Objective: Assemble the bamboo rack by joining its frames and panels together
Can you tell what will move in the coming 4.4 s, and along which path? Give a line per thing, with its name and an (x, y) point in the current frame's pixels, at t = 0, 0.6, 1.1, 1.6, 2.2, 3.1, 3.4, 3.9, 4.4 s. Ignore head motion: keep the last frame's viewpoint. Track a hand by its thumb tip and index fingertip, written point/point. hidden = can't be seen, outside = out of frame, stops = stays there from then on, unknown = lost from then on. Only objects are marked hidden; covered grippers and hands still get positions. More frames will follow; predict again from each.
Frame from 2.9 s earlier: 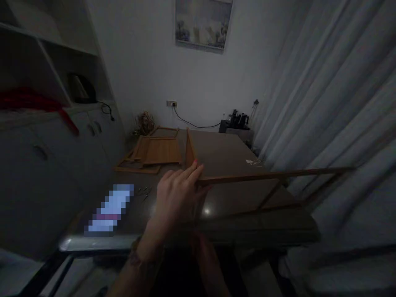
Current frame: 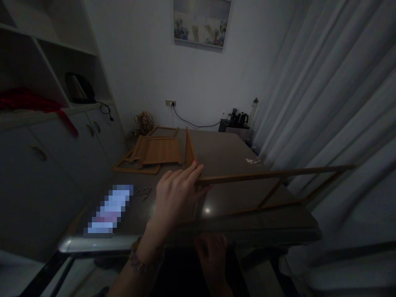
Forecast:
right hand: (198, 238)/(198, 241) (196, 246)/(189, 241) (196, 245)/(189, 240) (195, 247)/(189, 236) (200, 247)/(193, 237) (199, 238)/(198, 234) (198, 243)/(194, 234) stops

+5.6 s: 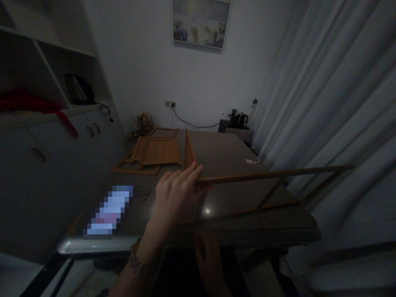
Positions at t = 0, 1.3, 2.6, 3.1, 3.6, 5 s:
right hand: (198, 241)/(195, 235) (197, 241)/(192, 238) (198, 241)/(195, 232) (199, 245)/(191, 235) (193, 249)/(185, 239) (196, 246)/(192, 234)

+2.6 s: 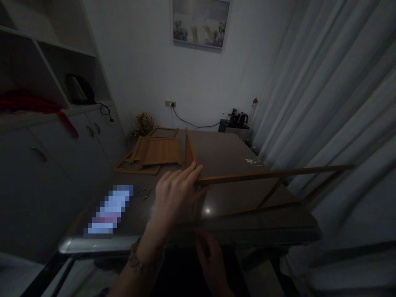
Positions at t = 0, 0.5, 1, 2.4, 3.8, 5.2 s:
right hand: (198, 240)/(195, 232) (199, 244)/(191, 235) (193, 248)/(185, 239) (197, 246)/(193, 233) (198, 245)/(188, 240) (197, 245)/(192, 237)

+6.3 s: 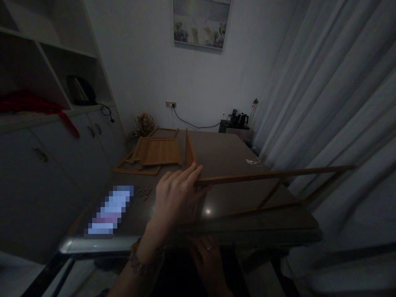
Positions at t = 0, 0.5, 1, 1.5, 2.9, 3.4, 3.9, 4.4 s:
right hand: (194, 245)/(188, 238) (201, 242)/(195, 231) (197, 243)/(195, 236) (198, 241)/(194, 235) (202, 242)/(196, 233) (199, 244)/(196, 238) (197, 239)/(197, 230) (192, 244)/(194, 234)

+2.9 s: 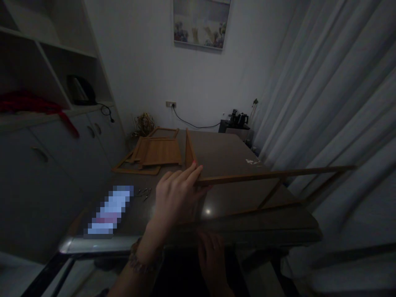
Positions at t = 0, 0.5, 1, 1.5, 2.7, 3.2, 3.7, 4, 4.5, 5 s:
right hand: (201, 242)/(196, 232) (199, 244)/(196, 238) (197, 239)/(197, 230) (192, 244)/(194, 234) (196, 242)/(194, 234) (198, 235)/(197, 228) stops

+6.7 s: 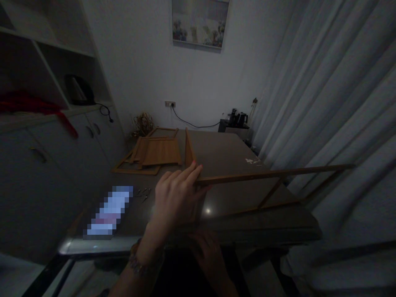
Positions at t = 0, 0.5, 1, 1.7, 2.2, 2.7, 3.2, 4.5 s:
right hand: (192, 245)/(189, 236) (191, 242)/(187, 232) (195, 240)/(187, 229) (195, 239)/(189, 230) (193, 239)/(186, 243) (196, 235)/(194, 226) (194, 238)/(195, 229) (196, 238)/(196, 229)

